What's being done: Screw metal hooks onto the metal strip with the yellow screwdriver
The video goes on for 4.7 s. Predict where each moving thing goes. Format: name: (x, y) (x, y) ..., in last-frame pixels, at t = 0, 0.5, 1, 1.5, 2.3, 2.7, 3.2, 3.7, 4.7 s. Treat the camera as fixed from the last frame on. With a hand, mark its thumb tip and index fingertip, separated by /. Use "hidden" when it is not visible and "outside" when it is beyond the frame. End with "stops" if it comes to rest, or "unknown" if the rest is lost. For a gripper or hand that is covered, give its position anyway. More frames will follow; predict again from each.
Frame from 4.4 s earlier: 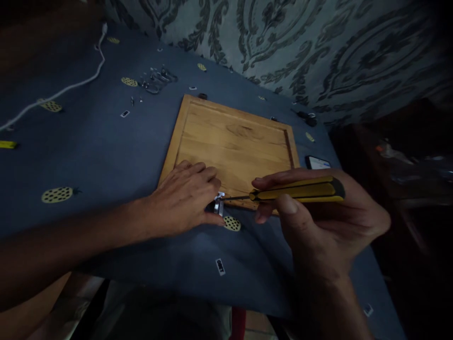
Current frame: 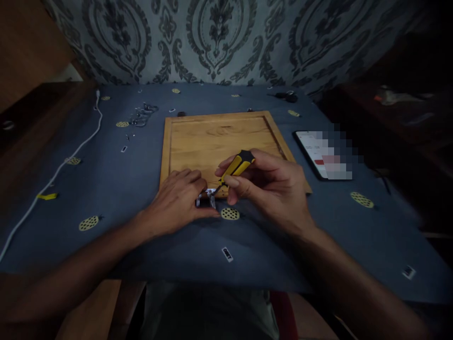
yellow and black screwdriver: (234, 169) (232, 167) (235, 165) (227, 164) (223, 164) (228, 164) (227, 165) (228, 165) (234, 167)
left hand: (219, 214)/(203, 196) (220, 213)/(203, 194) (245, 181)/(238, 160) (241, 166)/(224, 166) (233, 169)/(223, 167) (233, 169)/(240, 156) (229, 169)/(241, 152) (229, 173)/(245, 155) (233, 175)/(249, 149)
right hand: (217, 180)/(225, 176) (216, 186)/(221, 174) (224, 185)/(221, 177) (224, 192)/(215, 187) (213, 196)/(209, 198) stops

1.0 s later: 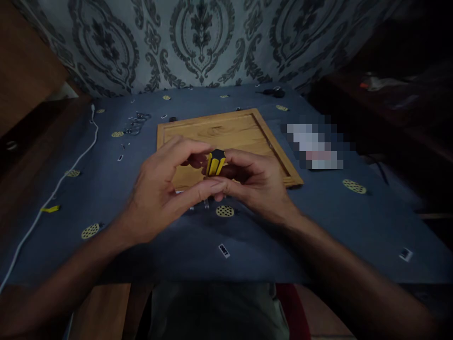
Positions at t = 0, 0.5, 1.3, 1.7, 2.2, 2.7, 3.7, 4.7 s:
yellow and black screwdriver: (214, 164) (209, 164) (206, 164) (210, 164) (208, 164) (209, 165) (213, 166) (243, 171)
left hand: (224, 178)/(217, 159) (220, 164)/(207, 166) (215, 168)/(206, 166) (215, 167)/(220, 155) (211, 168)/(219, 151) (212, 172)/(223, 154) (214, 174)/(224, 149) (249, 184)/(251, 168)
right hand: (203, 183)/(206, 176) (214, 190)/(206, 186) (207, 196)/(204, 198) stops

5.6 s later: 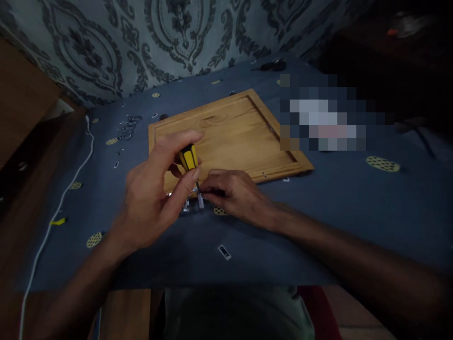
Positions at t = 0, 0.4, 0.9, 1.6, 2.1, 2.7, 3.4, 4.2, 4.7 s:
yellow and black screwdriver: (190, 162) (185, 163) (185, 164) (185, 164) (183, 165) stops
left hand: (197, 172)/(211, 134) (195, 167)/(202, 130) (191, 169)/(197, 129) (193, 169)/(198, 128) (194, 166)/(205, 131) (191, 167)/(185, 136) (192, 165)/(198, 147) (186, 165)/(188, 139) (188, 166)/(183, 138)
right hand: (204, 194)/(199, 195) (205, 195)/(199, 195) (205, 194)/(197, 195) (204, 194)/(197, 195) (203, 194)/(196, 195) (205, 193)/(197, 195) (204, 193)/(196, 194) (211, 187)/(193, 179) (212, 188)/(192, 181)

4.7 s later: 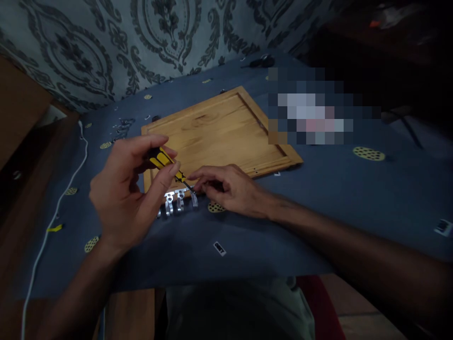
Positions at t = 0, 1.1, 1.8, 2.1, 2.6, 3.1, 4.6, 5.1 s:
left hand: (176, 166)/(167, 139) (177, 165)/(167, 131) (175, 165)/(171, 131) (176, 167)/(167, 134) (175, 166)/(168, 137) (174, 164)/(170, 136) (166, 162)/(160, 134) (166, 161)/(162, 133)

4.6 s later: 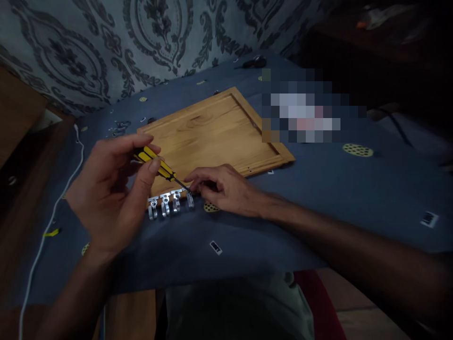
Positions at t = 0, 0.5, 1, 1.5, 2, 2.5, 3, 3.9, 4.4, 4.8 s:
left hand: (156, 163)/(149, 136) (157, 162)/(151, 135) (158, 164)/(151, 136) (167, 166)/(160, 141) (161, 164)/(151, 134) (157, 163)/(148, 133) (164, 166)/(154, 143) (153, 163)/(133, 130) (163, 166)/(152, 138) (168, 167)/(156, 142)

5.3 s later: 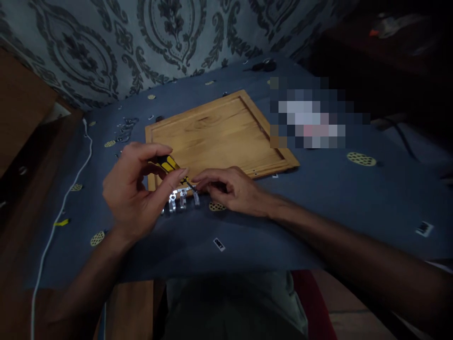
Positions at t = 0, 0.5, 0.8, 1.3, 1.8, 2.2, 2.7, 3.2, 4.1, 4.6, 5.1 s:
yellow and black screwdriver: (174, 169) (176, 170) (165, 160) (173, 164) (170, 173) (175, 174) (175, 175) (179, 176) (178, 177) (179, 179) (181, 173)
left hand: (186, 169)/(177, 150) (182, 169)/(176, 148) (175, 149)/(155, 128) (179, 156)/(164, 142) (176, 163)/(154, 153) (182, 165)/(167, 152) (182, 167)/(168, 155) (188, 170)/(175, 157) (187, 170)/(173, 158) (192, 175)/(178, 160) (188, 170)/(187, 152)
right hand: (210, 190)/(189, 184) (209, 190)/(190, 184) (208, 180)/(193, 174) (206, 183)/(190, 178) (208, 186)/(190, 182) (207, 187)/(190, 183) (207, 187)/(190, 183) (207, 187)/(190, 183) (210, 177)/(195, 168) stops

